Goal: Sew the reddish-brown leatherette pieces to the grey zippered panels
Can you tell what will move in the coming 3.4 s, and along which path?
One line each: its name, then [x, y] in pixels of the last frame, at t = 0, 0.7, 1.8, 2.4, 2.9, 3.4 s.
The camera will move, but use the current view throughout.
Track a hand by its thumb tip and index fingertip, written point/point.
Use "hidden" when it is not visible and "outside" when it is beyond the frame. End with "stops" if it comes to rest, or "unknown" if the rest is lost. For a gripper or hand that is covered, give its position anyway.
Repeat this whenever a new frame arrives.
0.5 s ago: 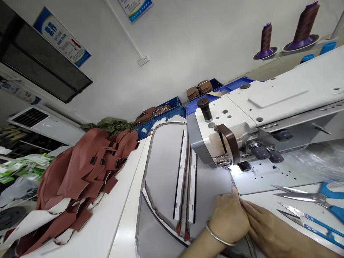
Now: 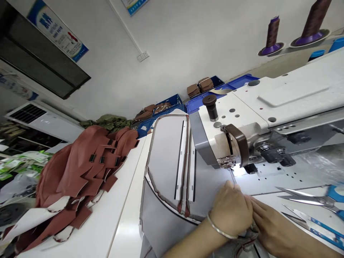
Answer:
grey zippered panel: [182, 199] [182, 194] [185, 184] [183, 178] stops
left hand: [247, 199]/[241, 197] [247, 208]/[244, 209] [238, 208]/[239, 201] [222, 192]/[224, 190] [234, 208]/[233, 205] [238, 203]/[235, 192]
right hand: [252, 224]/[240, 220] [251, 225]/[238, 219] [244, 207]/[236, 204] [238, 205]/[229, 198] [238, 240]/[226, 234] [251, 214]/[237, 200]

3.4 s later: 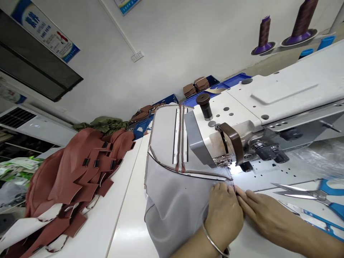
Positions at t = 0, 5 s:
grey zippered panel: [182, 181] [175, 171]
left hand: [236, 202]/[233, 191] [228, 182]/[230, 175]

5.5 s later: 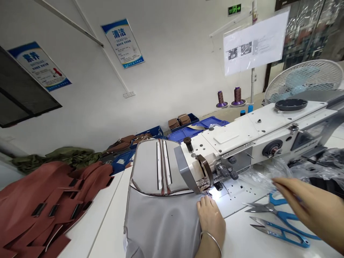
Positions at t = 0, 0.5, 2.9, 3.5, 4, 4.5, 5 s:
grey zippered panel: [162, 202] [163, 208] [166, 206] [165, 210] stops
small white label: hidden hidden [245, 233] [218, 207] [216, 203] [219, 213] [219, 213]
left hand: [214, 210]/[213, 203] [217, 226]/[221, 209] outside/[242, 249] [216, 227]/[213, 205] [208, 217]/[211, 213] [207, 210]/[211, 207] [208, 211]/[212, 207]

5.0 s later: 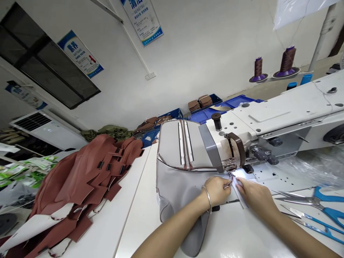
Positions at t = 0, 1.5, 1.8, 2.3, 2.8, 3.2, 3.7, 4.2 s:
small white label: [240, 192] [238, 183] [237, 182] [239, 182] [238, 179] [237, 180] [235, 181] [234, 182]
left hand: [229, 188]/[233, 186] [243, 214]/[242, 207] [243, 211]/[240, 201] [246, 206]/[243, 197] [246, 205]/[243, 200] [247, 207]/[243, 202] [249, 207]/[245, 203] [249, 209]/[246, 204]

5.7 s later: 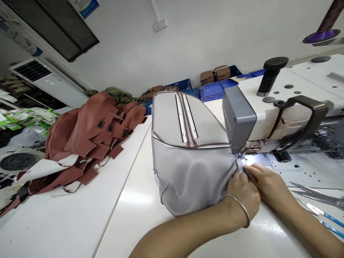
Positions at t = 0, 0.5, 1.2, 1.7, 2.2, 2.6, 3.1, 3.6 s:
small white label: [242, 165] [241, 162] [245, 160] [242, 161] [247, 160] [248, 161] [247, 159] [248, 157]
left hand: [252, 191]/[248, 183] [249, 184]/[247, 176] [239, 169]/[239, 168] [235, 170]/[237, 167] [243, 178]/[244, 176] [243, 181]/[242, 180] [244, 181]/[244, 179] [241, 171]/[241, 170]
right hand: [248, 174]/[244, 177] [248, 166]/[242, 163] [250, 168]/[241, 165] [247, 164]/[241, 167] [254, 168]/[248, 169] [256, 168]/[248, 166] [253, 177]/[247, 178] [252, 166]/[243, 163]

